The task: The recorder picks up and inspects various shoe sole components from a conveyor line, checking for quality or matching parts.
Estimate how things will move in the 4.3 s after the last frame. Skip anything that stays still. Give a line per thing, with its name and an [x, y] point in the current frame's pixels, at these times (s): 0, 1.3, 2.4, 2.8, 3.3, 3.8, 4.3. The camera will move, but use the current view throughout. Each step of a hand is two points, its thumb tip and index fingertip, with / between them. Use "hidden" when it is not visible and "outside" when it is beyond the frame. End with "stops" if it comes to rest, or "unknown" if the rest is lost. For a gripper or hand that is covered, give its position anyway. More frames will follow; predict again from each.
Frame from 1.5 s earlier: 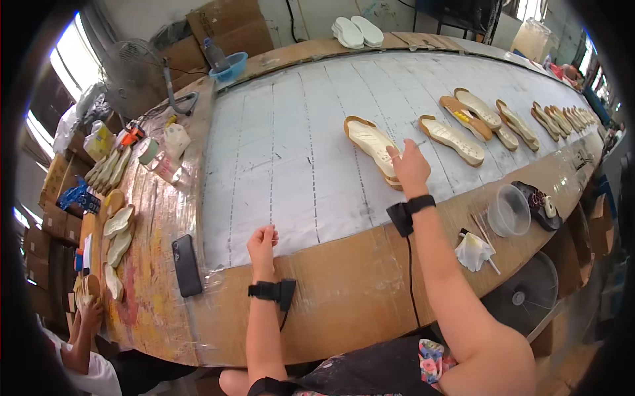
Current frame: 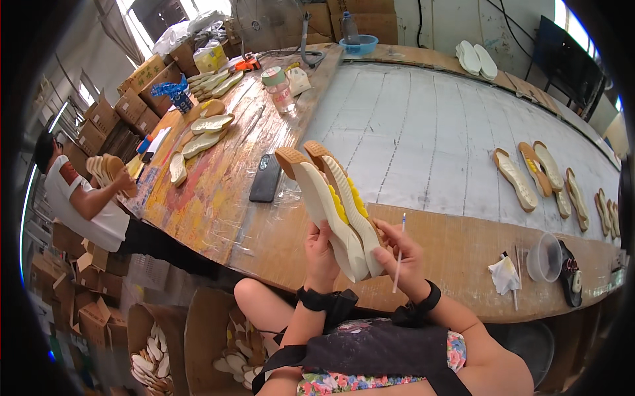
pair of cream and tan soles: [332, 210] [355, 225] [370, 223] [359, 249] [373, 260] stops
cream and tan shoe sole: [515, 179] [515, 179] [515, 179] [515, 179] [515, 179] [515, 179] [495, 170]
cream and tan shoe sole: [534, 168] [534, 168] [534, 168] [534, 168] [534, 168] [530, 154] [502, 168]
thin blue-tipped pen refill: [400, 253] [402, 258] [420, 252] [377, 242] hidden hidden hidden
left hand: [326, 224]/[330, 208] [342, 228]/[340, 207] [359, 264]/[344, 226] [331, 263]/[338, 259] [320, 270]/[318, 264] [338, 270]/[332, 263] [329, 275]/[326, 268]
right hand: [374, 256]/[379, 224] [369, 276]/[384, 220] [395, 239]/[373, 230] [376, 248]/[371, 236] [516, 186]/[524, 191] [528, 179]/[533, 174] [503, 186]/[504, 182]

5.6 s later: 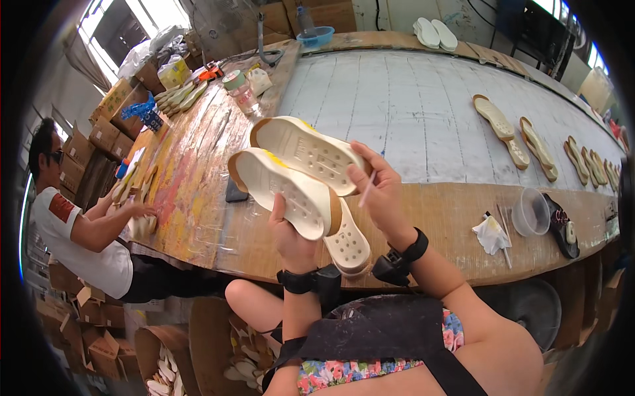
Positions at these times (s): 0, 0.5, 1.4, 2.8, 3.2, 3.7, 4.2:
cream and tan shoe sole: [308, 151] [302, 173] [330, 190] [345, 214] [334, 227] [359, 266] [359, 266]
cream and tan shoe sole: [285, 191] [279, 192] [351, 192] [407, 199] [384, 170] [332, 223] [320, 238]
pair of cream and tan soles: [500, 129] [500, 129] [500, 129] [500, 129] [500, 129] [500, 129] [486, 125]
thin blue-tipped pen refill: [367, 188] [360, 207] hidden hidden [429, 252] hidden hidden
left hand: [277, 194]/[289, 174] [273, 200]/[298, 171] [358, 243]/[323, 193] [360, 267]/[353, 252] [356, 283]/[346, 270] [309, 265]/[308, 250] [313, 268]/[309, 260]
right hand: [347, 175]/[350, 150] [317, 244]/[340, 173] [368, 216]/[365, 189] [436, 212]/[422, 207] [397, 232]/[399, 203] [408, 167]/[397, 157] [499, 129]/[501, 134]

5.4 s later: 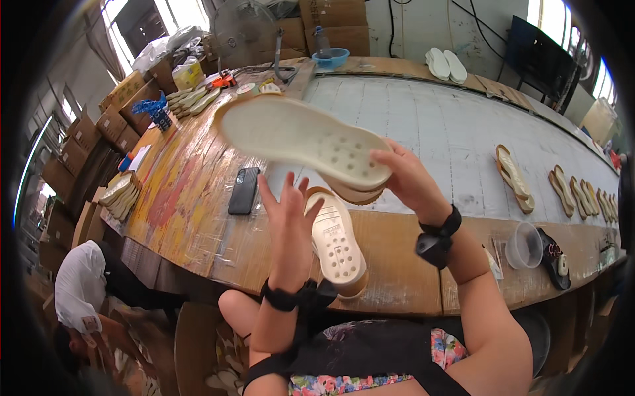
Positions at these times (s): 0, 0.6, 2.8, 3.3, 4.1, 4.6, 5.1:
pair of cream and tan soles: [352, 286] [352, 286] hidden hidden [363, 297] [333, 269] [341, 270]
cream and tan shoe sole: [351, 280] [351, 280] hidden hidden [360, 285] [304, 278] [307, 283]
cream and tan shoe sole: [335, 238] [335, 238] [335, 238] [335, 238] [360, 277] [289, 281] [294, 285]
pair of cream and tan soles: [303, 144] [266, 211] [301, 201] [353, 199] [334, 238] [273, 289] [283, 298]
thin blue-tipped pen refill: hidden [349, 252] [378, 253] hidden hidden hidden hidden
left hand: [290, 195]/[282, 174] [246, 217]/[264, 184] [325, 239]/[279, 198] [350, 264]/[316, 204] [304, 260]/[322, 251] [252, 304]/[268, 296] [259, 317]/[274, 307]
right hand: [377, 155]/[364, 142] [322, 275]/[314, 203] [352, 261]/[356, 200] [383, 220]/[364, 197] [357, 250]/[356, 239] [327, 279]/[327, 257] [329, 286]/[332, 263]

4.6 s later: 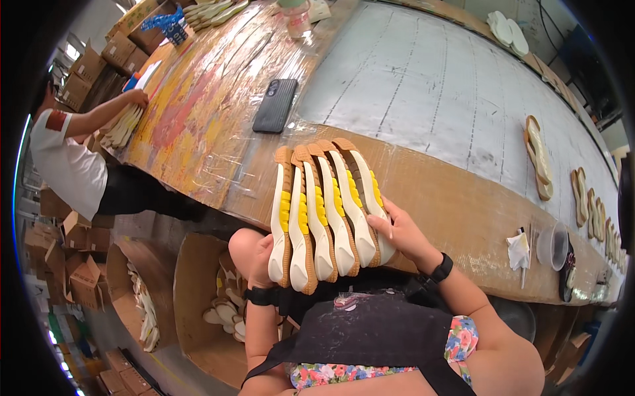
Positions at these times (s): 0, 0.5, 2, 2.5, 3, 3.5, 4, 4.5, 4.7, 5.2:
pair of cream and tan soles: [361, 203] [371, 206] [184, 75] stops
cream and tan shoe sole: [330, 210] [334, 215] [200, 73] stops
cream and tan shoe sole: [317, 213] [318, 216] [209, 72] stops
pair of cream and tan soles: [292, 218] [298, 226] [247, 80] stops
pair of cream and tan soles: [538, 157] [538, 157] [538, 157] [538, 157] [535, 150] [528, 151] [469, 97] [346, 156] [355, 163] [365, 174]
thin blue-tipped pen refill: hidden hidden [347, 154] [459, 184] [530, 162] [543, 190] [528, 195] [467, 212] [464, 219] [462, 259]
left hand: [274, 238]/[291, 229] [280, 254]/[296, 242] [275, 196]/[275, 191] [271, 192]/[271, 191] [269, 190]/[269, 190] [270, 191]/[270, 192] [334, 188]/[333, 180] [334, 165]/[351, 136] [338, 173]/[355, 142] [344, 179]/[373, 159]
right hand: [368, 219]/[368, 191] [369, 227]/[371, 199] [330, 142]/[327, 143] [463, 169]/[462, 166] [538, 162]/[544, 172] [539, 173]/[542, 175] [489, 141]/[480, 132] [423, 222]/[470, 142] [413, 247]/[462, 153] [429, 269]/[452, 197]

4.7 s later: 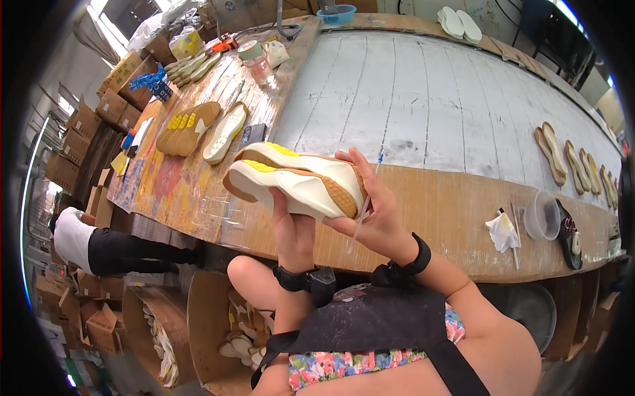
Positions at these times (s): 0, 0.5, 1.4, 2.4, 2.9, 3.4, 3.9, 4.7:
pair of cream and tan soles: [296, 182] [309, 190] [318, 209] [207, 112] [207, 112] hidden hidden hidden
thin blue-tipped pen refill: [367, 201] [386, 237] [368, 241] [374, 177] [375, 158] [370, 166] [377, 163] [380, 162]
left hand: [271, 190]/[288, 167] [285, 196]/[304, 176] [310, 214]/[311, 199] [284, 251]/[282, 247] [277, 251]/[276, 248] [279, 250]/[277, 251] stops
right hand: [328, 231]/[350, 150] [357, 250]/[361, 188] [347, 253]/[356, 202] [274, 164]/[275, 169] [375, 150]/[374, 149] [365, 158]/[365, 155] [371, 156]/[370, 153] [374, 155]/[372, 152]

